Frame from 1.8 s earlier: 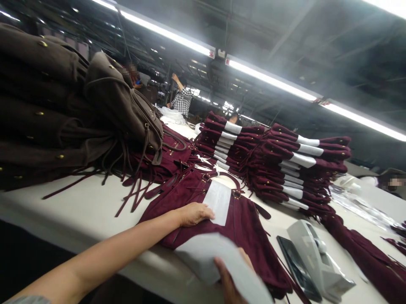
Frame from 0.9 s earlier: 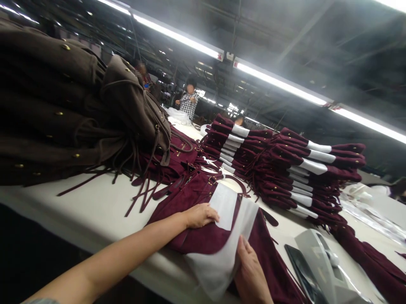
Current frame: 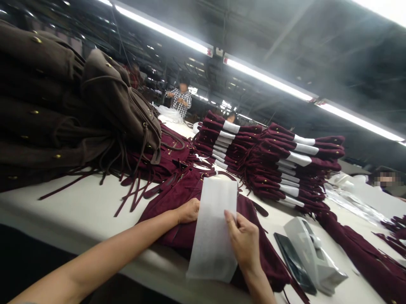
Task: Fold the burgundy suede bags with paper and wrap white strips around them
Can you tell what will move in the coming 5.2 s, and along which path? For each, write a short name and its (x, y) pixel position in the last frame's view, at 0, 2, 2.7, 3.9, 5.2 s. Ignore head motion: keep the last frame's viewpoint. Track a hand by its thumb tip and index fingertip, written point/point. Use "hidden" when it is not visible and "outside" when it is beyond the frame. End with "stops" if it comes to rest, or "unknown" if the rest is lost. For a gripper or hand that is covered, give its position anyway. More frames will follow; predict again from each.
white paper strip: (214, 230) (206, 225) (209, 228) (207, 227) (205, 228)
right hand: (228, 212)/(230, 229) (219, 201)/(220, 211) (223, 209)/(226, 219) (224, 205)/(221, 208) (227, 206)/(225, 210)

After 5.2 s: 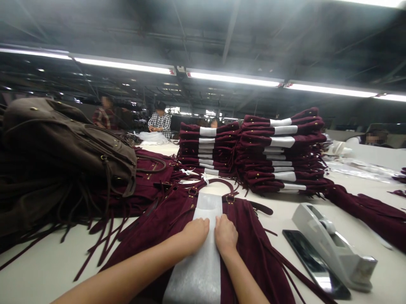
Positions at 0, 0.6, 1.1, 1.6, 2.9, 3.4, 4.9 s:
right hand: (220, 218)/(220, 223) (219, 218)/(219, 223) (220, 217)/(219, 225) (219, 212)/(218, 218) (216, 216)/(217, 220) (220, 216)/(220, 217) (375, 251)/(386, 266)

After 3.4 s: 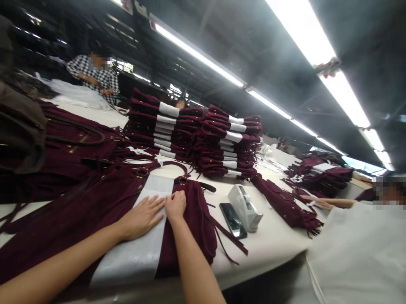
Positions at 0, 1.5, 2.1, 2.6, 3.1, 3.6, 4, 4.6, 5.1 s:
right hand: (171, 197)/(171, 198) (265, 211)/(267, 218) (263, 228)/(264, 235) (164, 186)/(168, 188) (163, 189)/(166, 192) (164, 190)/(165, 194) (165, 193)/(167, 193) (167, 198)/(175, 197) (173, 193)/(172, 184)

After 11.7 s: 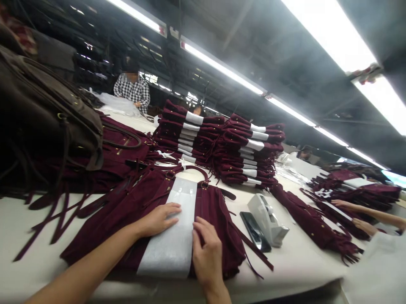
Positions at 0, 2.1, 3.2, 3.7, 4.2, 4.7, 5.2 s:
burgundy suede bag: (170, 224) (173, 230) (169, 247) (161, 249) (164, 246) stops
white paper strip: (173, 231) (175, 228) (171, 250) (164, 251) stops
left hand: (178, 218)/(183, 213) (109, 215)/(96, 224) (99, 240)/(107, 242) (100, 240)/(87, 250) (158, 224)/(165, 212) (167, 236)/(171, 229) (164, 232)/(172, 229)
right hand: (200, 229)/(196, 220) (225, 237)/(230, 238) (223, 244)/(231, 258) (242, 247)/(238, 256) (289, 220)/(289, 224) (286, 216)/(286, 222) (288, 239)/(287, 247)

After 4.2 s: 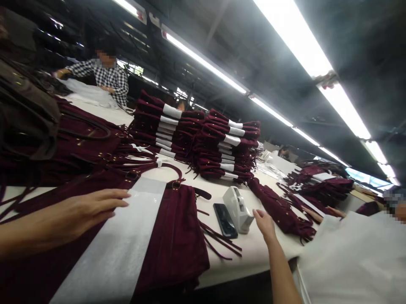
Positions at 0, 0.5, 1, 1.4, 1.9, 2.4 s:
left hand: (109, 215)/(120, 203) (122, 229)/(130, 221) (120, 225)/(131, 222) (118, 235)/(125, 228) (117, 236)/(124, 228) (117, 236)/(121, 230)
right hand: (254, 210)/(254, 213) (251, 206)/(251, 211) (252, 227)/(251, 235) unknown

